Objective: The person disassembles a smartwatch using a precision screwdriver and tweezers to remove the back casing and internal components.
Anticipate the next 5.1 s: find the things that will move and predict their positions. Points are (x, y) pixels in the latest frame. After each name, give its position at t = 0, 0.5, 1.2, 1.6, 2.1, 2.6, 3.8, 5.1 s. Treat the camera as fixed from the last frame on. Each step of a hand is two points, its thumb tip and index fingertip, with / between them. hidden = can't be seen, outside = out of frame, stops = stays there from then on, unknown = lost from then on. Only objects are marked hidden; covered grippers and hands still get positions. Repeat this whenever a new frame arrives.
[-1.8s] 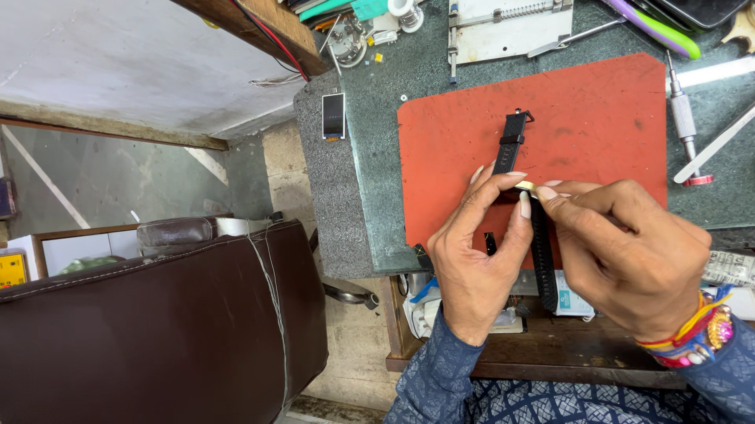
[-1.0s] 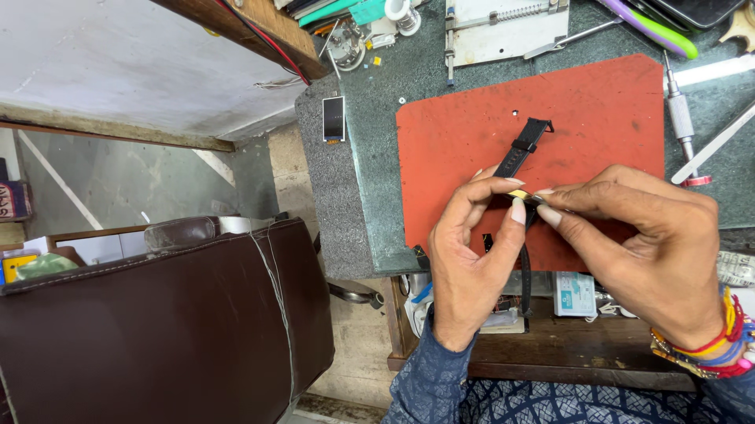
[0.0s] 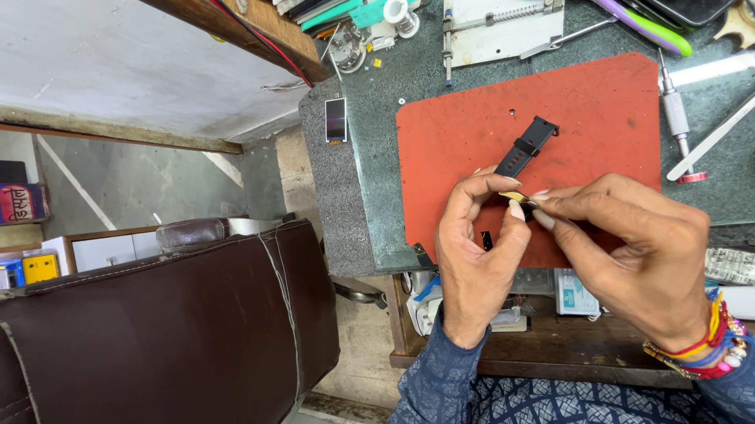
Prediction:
flat razor blade: (533, 205) (586, 169) (568, 174) stops
thin metal pry tool: (569, 38) (569, 38) (569, 38) (597, 55) (639, 80) (646, 226) (580, 216) (612, 177)
right hand: (560, 218)/(549, 199) (608, 175)/(606, 155) outside (606, 60)/(578, 28) (612, 87)/(613, 51) (603, 230)/(578, 208) (556, 208)/(558, 200) (575, 178)/(612, 174)

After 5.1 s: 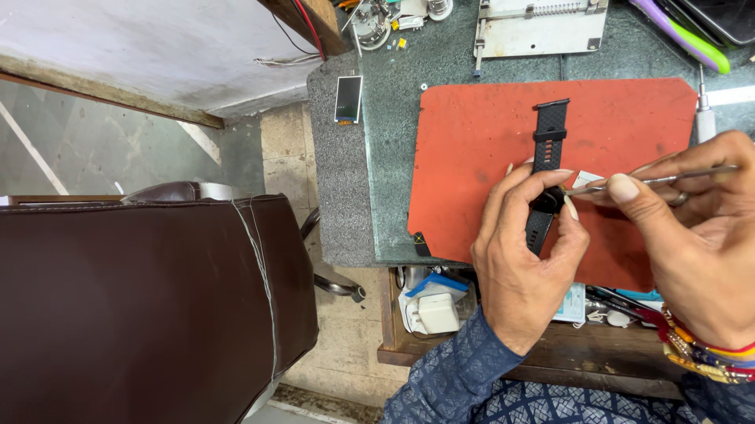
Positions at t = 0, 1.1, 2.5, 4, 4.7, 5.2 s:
thin metal pry tool: (651, 180) (637, 171) (584, 209) (581, 203) (635, 179) (627, 171)
left hand: (570, 209)/(558, 178) (569, 213)/(551, 183) (569, 204)/(540, 177) stops
right hand: (620, 176)/(660, 174) (618, 165)/(641, 160) (601, 204)/(610, 213) (601, 203)/(619, 209) (614, 174)/(639, 175) (611, 168)/(624, 173)

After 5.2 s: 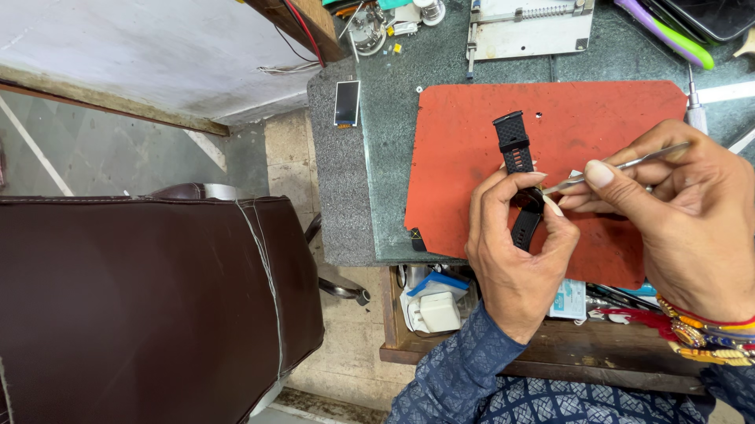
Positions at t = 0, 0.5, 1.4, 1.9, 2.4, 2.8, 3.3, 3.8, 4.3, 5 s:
gold smartwatch with black straps: (530, 199) (529, 200) (515, 190) (518, 192) (520, 192) (525, 192) (526, 191) (526, 193) (532, 189) (551, 177)
thin metal pry tool: (617, 168) (614, 167) (592, 240) (591, 241) (607, 209) (616, 201) (615, 196) (614, 195) (682, 209) (633, 193)
left hand: (559, 208)/(532, 180) (557, 208)/(531, 182) (519, 200)/(494, 176) (524, 203)/(495, 177) (528, 205)/(499, 175) (533, 207)/(506, 175) (536, 208)/(511, 172) (535, 211)/(511, 170) (551, 203)/(501, 155) (555, 184)/(543, 138)
right hand: (601, 165)/(614, 170) (600, 166)/(614, 165) (579, 223)/(595, 220) (570, 223)/(590, 222) (591, 204)/(613, 200) (597, 195)/(615, 199) (596, 189)/(617, 187) (596, 189)/(616, 187) (651, 198)/(656, 203) (608, 186)/(633, 187)

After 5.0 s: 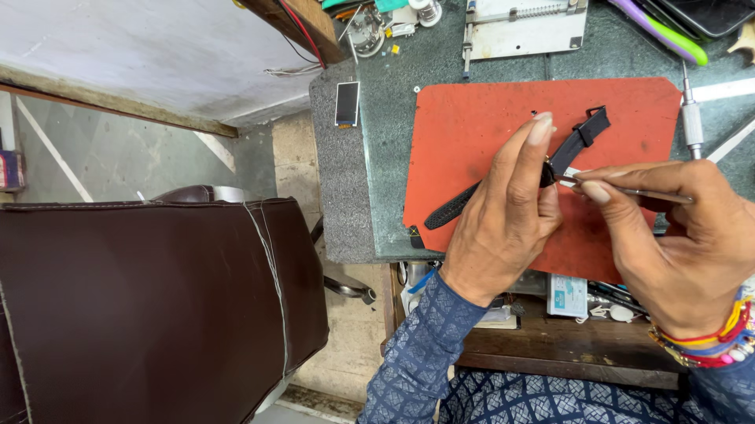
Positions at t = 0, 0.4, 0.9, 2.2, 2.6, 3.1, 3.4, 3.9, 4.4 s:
gold smartwatch with black straps: (544, 174) (535, 172) (531, 173) (537, 177) (547, 183) (546, 182) (550, 183) stops
thin metal pry tool: (625, 190) (614, 204) (624, 194) (635, 197) (651, 195) (654, 196) (648, 195) (636, 198) (640, 193)
left hand: (550, 181)/(533, 135) (554, 194)/(551, 138) (559, 201)/(487, 125) (565, 198)/(511, 149) (561, 204)/(528, 155) (560, 203)/(529, 150) (564, 201)/(533, 149) (565, 204)/(534, 154) (559, 210)/(534, 154)
right hand: (600, 183)/(626, 183) (594, 190)/(608, 191) (601, 183)/(618, 192) (602, 186)/(593, 180) (610, 189)/(596, 189) (628, 198)/(626, 202) (609, 184)/(608, 187) (604, 192)/(612, 193) (634, 178)/(614, 184)

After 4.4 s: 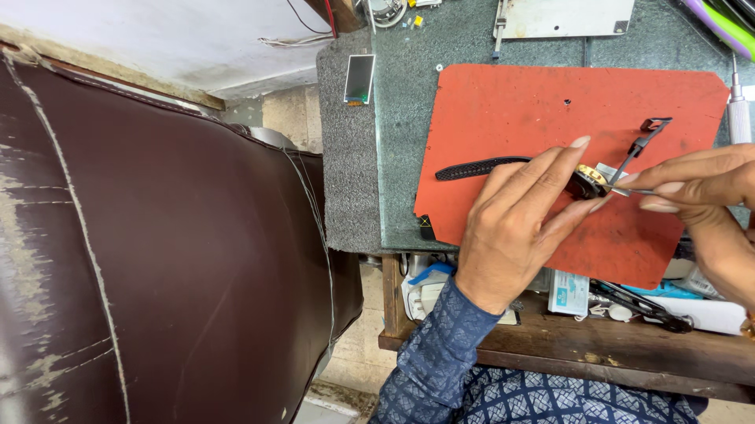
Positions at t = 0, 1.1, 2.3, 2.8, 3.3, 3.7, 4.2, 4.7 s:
gold smartwatch with black straps: (589, 181) (562, 169) (552, 159) (555, 162) (554, 165) (558, 164) (560, 168) (568, 171)
thin metal pry tool: (667, 194) (666, 142) (612, 169) (604, 174) (603, 172) (673, 172) (693, 181) (656, 183)
left hand: (591, 206)/(576, 145) (556, 194)/(564, 129) (570, 184)/(526, 107) (570, 194)/(541, 112) (568, 196)/(545, 110) (567, 191)/(550, 117) (573, 192)/(554, 124) (578, 195)/(558, 130)
right hand: (663, 179)/(638, 184) (666, 184)/(642, 158) (569, 182)/(595, 184) (564, 194)/(585, 181) (564, 199)/(584, 182) (643, 204)/(629, 171) (696, 177)/(680, 173) (634, 189)/(660, 174)

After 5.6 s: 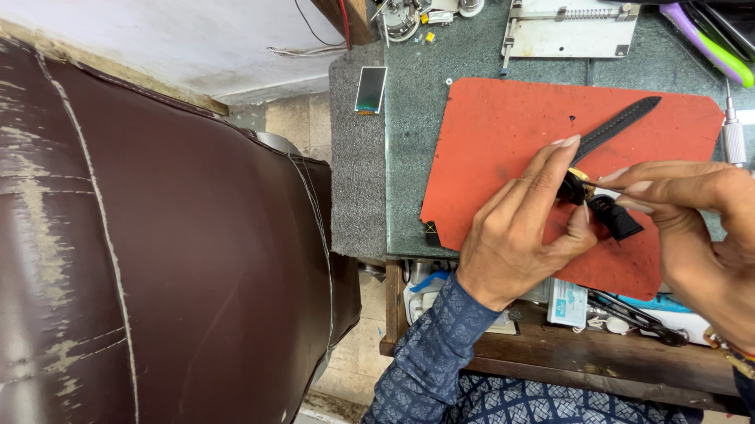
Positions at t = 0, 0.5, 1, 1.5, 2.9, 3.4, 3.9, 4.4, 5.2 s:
gold smartwatch with black straps: (573, 186) (576, 186) (562, 174) (560, 170) (579, 175) (580, 174) (595, 213) (562, 162) (565, 163)
thin metal pry tool: (643, 196) (643, 190) (664, 149) (653, 112) stops
left hand: (579, 208)/(561, 145) (574, 215)/(563, 143) (572, 204)/(555, 134) (568, 200)/(548, 127) (574, 195)/(555, 137) (570, 191)/(551, 138) (539, 234)/(535, 174) (518, 186)/(507, 141) (529, 179)/(541, 143)
right hand: (654, 187)/(653, 184) (650, 174)/(651, 177) (661, 140)/(672, 135) (615, 175)/(603, 151) (607, 211)/(609, 146) (614, 200)/(610, 140) (637, 208)/(614, 173) (605, 154)/(582, 132) (581, 186)/(567, 135)

